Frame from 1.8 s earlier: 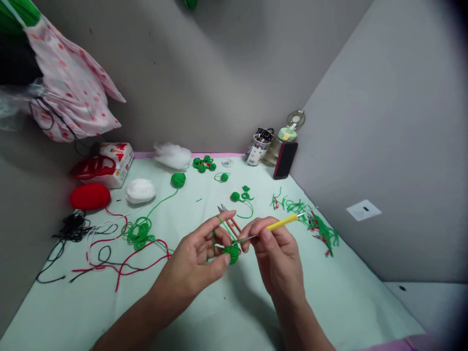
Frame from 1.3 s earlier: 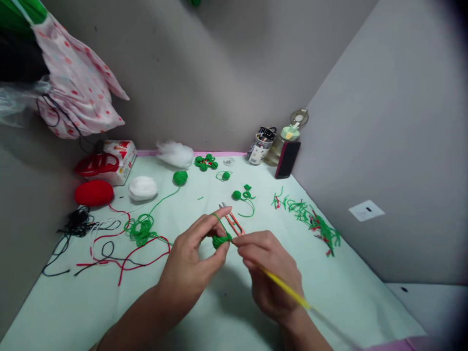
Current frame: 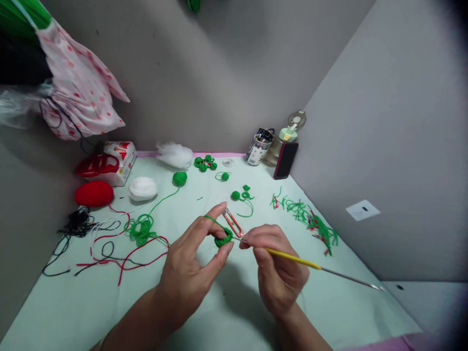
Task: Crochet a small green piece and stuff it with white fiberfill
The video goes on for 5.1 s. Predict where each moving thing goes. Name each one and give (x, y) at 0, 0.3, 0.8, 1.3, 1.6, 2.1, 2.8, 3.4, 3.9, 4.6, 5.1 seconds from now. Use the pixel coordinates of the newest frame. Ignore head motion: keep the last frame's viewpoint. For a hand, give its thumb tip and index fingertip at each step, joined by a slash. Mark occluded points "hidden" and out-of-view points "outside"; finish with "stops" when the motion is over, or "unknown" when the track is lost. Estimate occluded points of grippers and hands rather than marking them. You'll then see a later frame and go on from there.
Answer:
yellow-handled crochet hook: (291, 257) (258, 304) (286, 235) (284, 226) (281, 244) (285, 228) (277, 224) (274, 246) (274, 232) (284, 226) (291, 244)
small green crochet piece: (223, 239) (231, 243) (226, 243) (221, 239) (230, 246) (229, 245) (222, 247) (237, 250) (237, 251) (226, 245) (223, 243)
left hand: (227, 239)/(230, 211) (238, 244)/(225, 203) (231, 236)/(235, 209) (225, 241)/(231, 212) (235, 235)/(237, 212) (232, 231)/(238, 215) (225, 237)/(237, 223) (242, 245)/(236, 208) (246, 255)/(240, 212) (233, 249)/(235, 211) (231, 245)/(236, 211)
right hand: (255, 246)/(245, 245) (240, 253)/(225, 250) (267, 234)/(256, 236) (262, 227)/(252, 232) (249, 236)/(240, 234) (264, 226)/(255, 230) (262, 224)/(256, 228) (242, 236)/(236, 234) (248, 233)/(243, 233) (264, 230)/(254, 235) (257, 242)/(247, 245)

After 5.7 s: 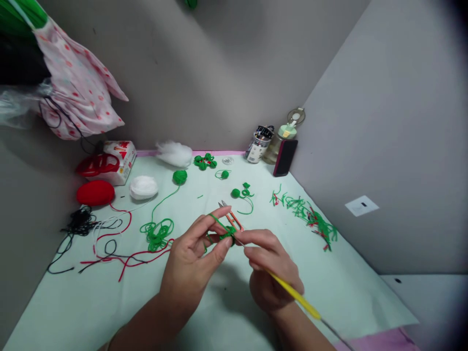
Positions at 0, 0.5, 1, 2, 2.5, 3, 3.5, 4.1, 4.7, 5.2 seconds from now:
yellow-handled crochet hook: (291, 291) (281, 264) (288, 256) (273, 274) (282, 231) (279, 220) (292, 263) (305, 246) (287, 257) (275, 223)
small green crochet piece: (229, 235) (221, 231) (222, 240) (229, 246) (243, 246) (229, 248) (222, 239) (227, 247) (230, 244) (240, 246)
left hand: (236, 235)/(232, 210) (229, 230)/(220, 198) (230, 234)/(234, 210) (233, 232)/(238, 211) (241, 247)/(243, 215) (234, 246)/(237, 214) (227, 238)/(235, 211) (235, 239)/(240, 212) (234, 232)/(238, 212) (242, 248)/(239, 206)
right hand: (253, 257)/(243, 256) (245, 249)/(232, 245) (253, 245)/(243, 240) (240, 243)/(232, 236) (254, 229)/(246, 229) (264, 223)/(252, 230) (257, 248)/(240, 246) (273, 241)/(258, 238) (254, 239)/(243, 234) (261, 222)/(253, 226)

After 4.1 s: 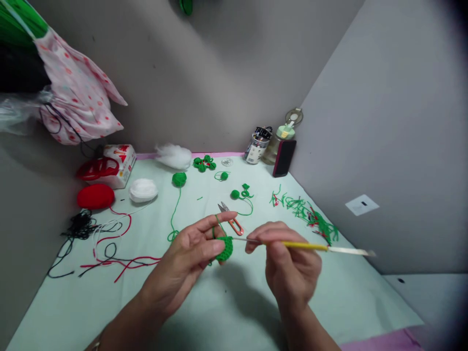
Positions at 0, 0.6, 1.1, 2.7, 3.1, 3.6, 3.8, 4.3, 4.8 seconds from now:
yellow-handled crochet hook: (301, 246) (283, 258) (271, 224) (256, 307) (276, 243) (274, 228) (272, 229) (268, 228) (268, 225)
small green crochet piece: (224, 249) (228, 245) (238, 248) (230, 247) (232, 246) (234, 251) stops
left hand: (232, 240)/(237, 214) (232, 233)/(236, 213) (240, 249)/(236, 207) (238, 245)/(236, 210) (237, 241)/(234, 211) (234, 240)/(236, 216) (237, 241)/(236, 220) (235, 241)/(233, 220) (236, 244)/(232, 216)
right hand: (270, 242)/(255, 239) (251, 240)/(239, 235) (258, 223)/(250, 227) (230, 256)/(228, 251) (247, 237)/(237, 234) (254, 227)/(245, 229) (249, 229)/(240, 231) stops

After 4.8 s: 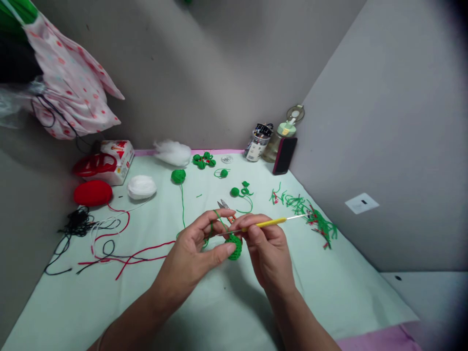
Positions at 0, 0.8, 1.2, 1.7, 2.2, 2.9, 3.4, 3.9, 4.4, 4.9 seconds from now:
yellow-handled crochet hook: (269, 223) (262, 219) (272, 232) (277, 229) (279, 219) (215, 249) stops
small green crochet piece: (234, 248) (226, 250) (226, 244) (231, 259) (231, 260) (195, 232) (197, 234) (198, 237) (209, 231) (206, 236)
left hand: (236, 242)/(233, 214) (235, 249)/(234, 213) (236, 238)/(230, 213) (241, 255)/(239, 236) (241, 265)/(232, 250) (214, 220)/(213, 224) (216, 224)/(203, 224) (204, 220)/(200, 223) (188, 215)/(189, 214) (204, 230)/(203, 224)
right hand: (250, 224)/(241, 227) (255, 225)/(247, 235) (246, 230)/(237, 232) (254, 215)/(246, 212) (256, 212)/(249, 210) (241, 230)/(230, 232) unknown

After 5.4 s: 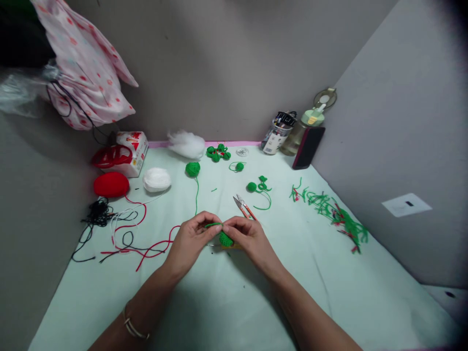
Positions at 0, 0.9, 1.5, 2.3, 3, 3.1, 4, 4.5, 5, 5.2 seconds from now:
small green crochet piece: (226, 237) (225, 226) (231, 238) (241, 222) (249, 211) (257, 205) (232, 225) (227, 225) (220, 227) (220, 224)
loose tangle of green yarn: (207, 232) (217, 231) (210, 228) (221, 244) stops
left hand: (225, 225)/(221, 226) (197, 216)/(194, 216) (216, 235)/(225, 219) (203, 213)/(212, 201) (230, 214)/(230, 214) (233, 225)/(230, 238) (226, 225)/(228, 227) (220, 226)/(220, 226) (219, 228)/(222, 225) (220, 224)/(220, 221)
right hand: (220, 225)/(222, 233) (229, 222)/(225, 220) (235, 231)/(228, 232) (251, 230)/(238, 230) (243, 213)/(235, 231) (249, 208)/(238, 220) (227, 231)/(235, 249) (225, 228)/(231, 248) (242, 216)/(244, 229) (226, 225)/(230, 222)

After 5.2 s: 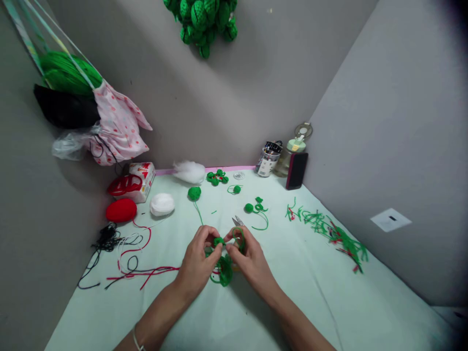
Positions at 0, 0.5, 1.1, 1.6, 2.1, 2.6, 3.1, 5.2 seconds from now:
small green crochet piece: (219, 243) (221, 241) (214, 235) stops
large wad of white fiberfill: (190, 173) (190, 173) (190, 173) (195, 173) (198, 177) (189, 173) (190, 162) (173, 169)
small tuft of white fiberfill: hidden hidden hidden hidden hidden (218, 166) (239, 157) (227, 185)
left hand: (220, 244)/(220, 241) (220, 241)/(224, 238) (202, 215)/(202, 213) (200, 170)/(197, 163) (200, 169)/(200, 162) (206, 171)/(198, 140) (197, 164)/(198, 158) (236, 190)/(233, 150)
right hand: (224, 245)/(228, 242) (221, 247)/(223, 256) (229, 244)/(224, 232) (226, 225)/(218, 215) (202, 171)/(203, 162) (222, 161)/(223, 163) (240, 157)/(244, 156) (228, 183)/(229, 182)

